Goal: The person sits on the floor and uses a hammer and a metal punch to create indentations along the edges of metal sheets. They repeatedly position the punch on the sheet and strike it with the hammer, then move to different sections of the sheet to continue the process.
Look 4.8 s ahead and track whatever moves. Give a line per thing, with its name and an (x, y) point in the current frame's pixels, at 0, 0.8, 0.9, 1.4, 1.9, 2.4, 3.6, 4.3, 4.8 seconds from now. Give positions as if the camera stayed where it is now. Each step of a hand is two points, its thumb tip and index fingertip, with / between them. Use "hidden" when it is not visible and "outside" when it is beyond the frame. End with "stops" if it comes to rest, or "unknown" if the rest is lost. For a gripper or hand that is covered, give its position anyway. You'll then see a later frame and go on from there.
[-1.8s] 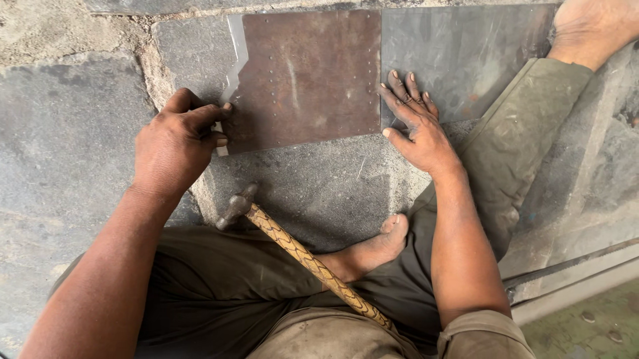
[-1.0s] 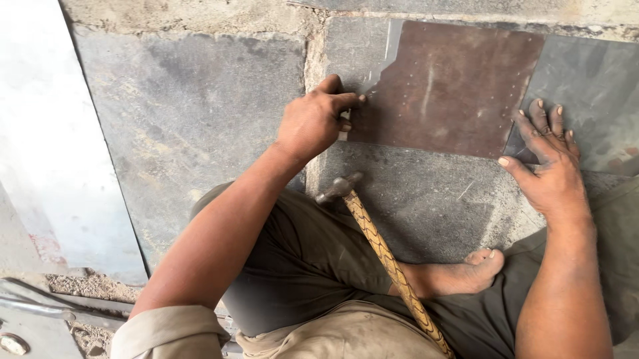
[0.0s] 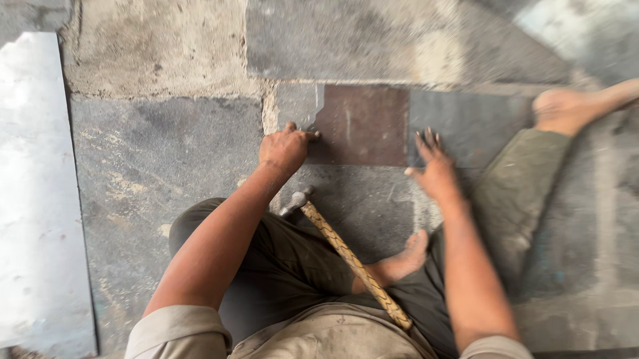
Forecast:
ball-peen hammer with yellow patterned handle: (344, 254) (331, 259) (333, 256) (357, 261) (369, 267) (372, 259) (400, 199) (396, 185) (407, 180)
short gray metal sheet: (444, 122) (448, 137) stops
dark steel chisel punch: (310, 136) (315, 132) (315, 134) (283, 128) (309, 150) (322, 151) (321, 148) (320, 131) (327, 137)
left hand: (296, 140)/(317, 135) (302, 132)/(307, 132) (302, 133)/(307, 132) (298, 128)/(290, 140) (330, 156)/(324, 144) (329, 158)/(326, 146) (331, 151)/(325, 140) (330, 140)/(324, 128) (333, 144)/(322, 126)
right hand: (405, 171)/(416, 131) (371, 329)/(363, 288) (370, 327)/(364, 286) (374, 314)/(366, 278) (375, 309)/(367, 272) (377, 306)/(378, 267) (406, 270)/(421, 234) (405, 266)/(422, 232) (407, 259)/(428, 227)

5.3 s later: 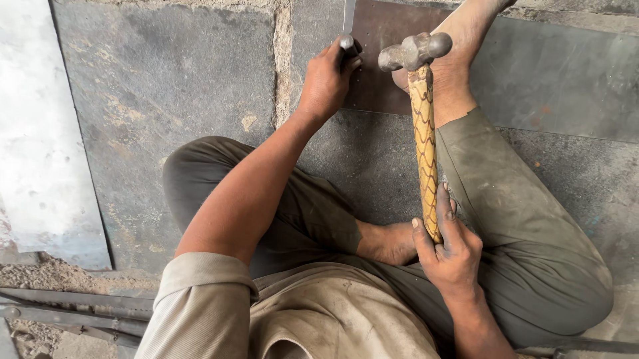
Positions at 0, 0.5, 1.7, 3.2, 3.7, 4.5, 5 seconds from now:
ball-peen hammer with yellow patterned handle: (423, 135) (438, 125) (430, 112) (477, 99) (413, 90) (502, 89) (432, 86)
dark steel chisel punch: (347, 48) (348, 49) (352, 45) (357, 34) (364, 50) (359, 27) (359, 24)
left hand: (357, 58)/(351, 47) (359, 62)/(353, 46) (359, 57)/(354, 35) (363, 47)/(357, 22) (358, 58)/(357, 27) (366, 41)/(355, 15) (366, 34)/(360, 19)
right hand: (417, 221)/(443, 185) (425, 227)/(458, 194) (424, 208)/(453, 173) (443, 211)/(483, 176) (431, 179)/(446, 141) (454, 191)/(502, 157) (435, 178)/(457, 139)

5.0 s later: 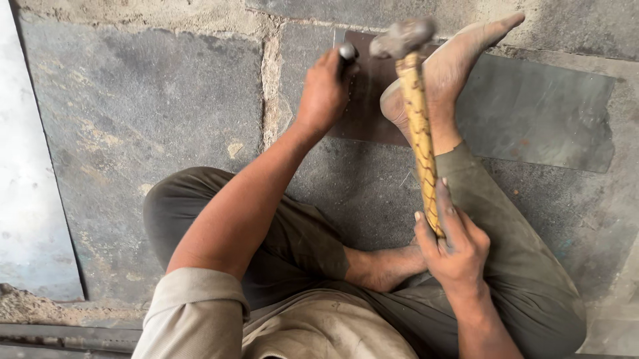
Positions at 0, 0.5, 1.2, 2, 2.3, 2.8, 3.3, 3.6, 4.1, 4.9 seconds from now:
ball-peen hammer with yellow patterned handle: (418, 125) (449, 120) (406, 128) (573, 146) (561, 161) (421, 97) (381, 255) (372, 251) (374, 286) (374, 286)
rusty brown perforated template plate: (374, 88) (374, 88) (374, 88) (374, 88) (374, 88) (374, 88) (374, 88) (374, 88) (374, 88) (486, 217)
short gray metal sheet: (484, 103) (484, 103) (484, 103) (484, 103) (484, 103) (484, 103) (484, 103) (484, 103) (504, 106) (458, 108)
dark steel chisel punch: (346, 55) (343, 43) (357, 54) (352, 13) (355, 14) (370, 21) outside (300, 74) (313, 60) (325, 78)
left hand: (354, 65)/(348, 49) (353, 55)/(344, 39) (358, 62)/(351, 36) (361, 23)/(352, 15) (363, 26)/(354, 14) (365, 31)/(367, 12) outside (288, 14)/(296, 41) (328, 66)/(313, 67) (343, 98)/(332, 92)
right hand: (421, 213)/(442, 178) (425, 220)/(460, 187) (416, 207)/(433, 174) (470, 218)/(540, 188) (466, 211)/(541, 185) (418, 185)/(442, 146) (385, 312)/(389, 272) (373, 330)/(381, 286) (383, 325)/(399, 299) (440, 204)/(451, 222)

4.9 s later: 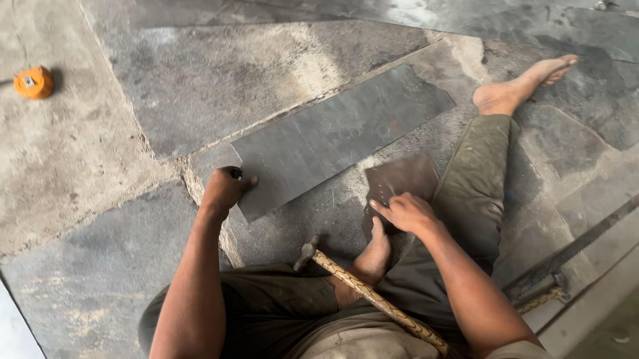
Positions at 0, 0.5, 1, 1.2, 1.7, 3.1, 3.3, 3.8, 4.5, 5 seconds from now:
ball-peen hammer with yellow patterned handle: (367, 294) (367, 294) (367, 294) (367, 294) (351, 236) (301, 183) (304, 186) (309, 192) (332, 205) (337, 183)
short gray metal sheet: (334, 138) (348, 149) (344, 138) (343, 140) (330, 146) stops
dark steel chisel punch: (236, 174) (224, 182) (248, 192) (248, 201) hidden hidden hidden hidden hidden (246, 196)
left hand: (255, 177)/(247, 179) (237, 188)/(231, 179) (251, 203)/(251, 190) (260, 204)/(246, 210) (280, 242)/(267, 223) (293, 247)/(274, 226) (292, 248)/(276, 226) (292, 246)/(274, 225) (291, 246)/(275, 227) (252, 189)/(259, 195)
right hand: (371, 201)/(393, 209) (445, 150)/(404, 151) (373, 178)/(386, 181) (351, 241)/(366, 223) (346, 244)/(335, 211) (313, 194)/(306, 171) (315, 196)/(307, 174) (320, 204)/(311, 182) (336, 212)/(324, 192) (338, 193)/(332, 170)

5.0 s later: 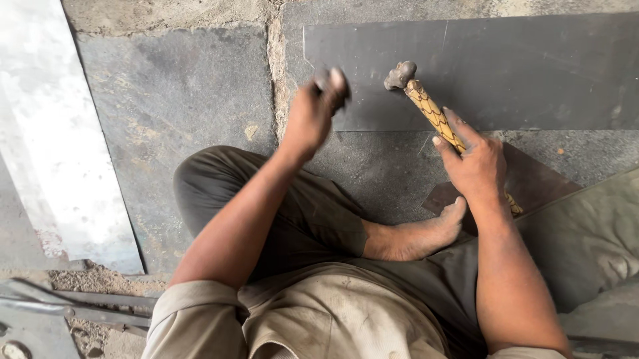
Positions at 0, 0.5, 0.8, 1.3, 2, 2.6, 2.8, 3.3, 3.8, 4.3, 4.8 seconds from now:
ball-peen hammer with yellow patterned handle: (444, 130) (443, 131) (441, 128) (441, 128) (411, 113) (441, 119) (444, 118) (520, 165) (416, 120) (413, 101) (481, 150)
dark steel chisel punch: (327, 88) (332, 64) (332, 64) (333, 64) (352, 79) (338, 69) (338, 68) (339, 68) (358, 85) (329, 64) (337, 78)
left hand: (338, 83)/(342, 93) (348, 71)/(334, 58) (343, 68)/(328, 51) (344, 68)/(332, 55) (356, 79)/(347, 55) (348, 74)/(336, 62) (348, 74)/(336, 61) (350, 74)/(338, 61) (354, 88)/(350, 71) (341, 65)/(329, 56) (369, 135)/(357, 122)
right hand: (435, 140)/(447, 107) (433, 142)/(445, 111) (433, 145)/(445, 112) (432, 146)/(445, 114) (419, 137)/(434, 106) (435, 147)/(455, 118) (437, 147)/(456, 119) (484, 184)/(487, 165) (416, 141)/(430, 111) (413, 116)/(424, 90) (477, 156)/(491, 139)

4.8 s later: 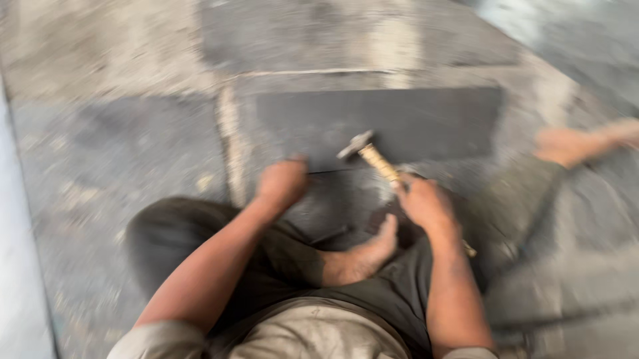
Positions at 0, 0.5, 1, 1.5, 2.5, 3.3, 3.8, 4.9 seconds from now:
ball-peen hammer with yellow patterned handle: (394, 179) (414, 226) (407, 211) (414, 213) (389, 189) (418, 213) (395, 218) (325, 234)
short gray metal sheet: (379, 128) (382, 125) (412, 117) (367, 124) (106, 69) outside stops
dark steel chisel punch: (278, 134) (285, 145) (274, 140) (250, 135) outside outside (255, 86) (263, 100)
long stained metal sheet: (569, 45) (569, 45) (569, 45) (569, 45) (569, 45) (569, 45) (569, 45) (496, 41)
left hand: (310, 179)/(297, 170) (297, 175)/(285, 139) (298, 135)/(285, 141) (287, 133)/(264, 131) outside outside (277, 92)/(269, 76) (293, 133)/(286, 122)
right hand: (393, 183)/(399, 170) (376, 223)/(395, 203) (360, 205)/(379, 186) (364, 200)/(383, 185) (364, 198)/(381, 174) (420, 225)/(417, 198) (414, 241)/(402, 217) unknown

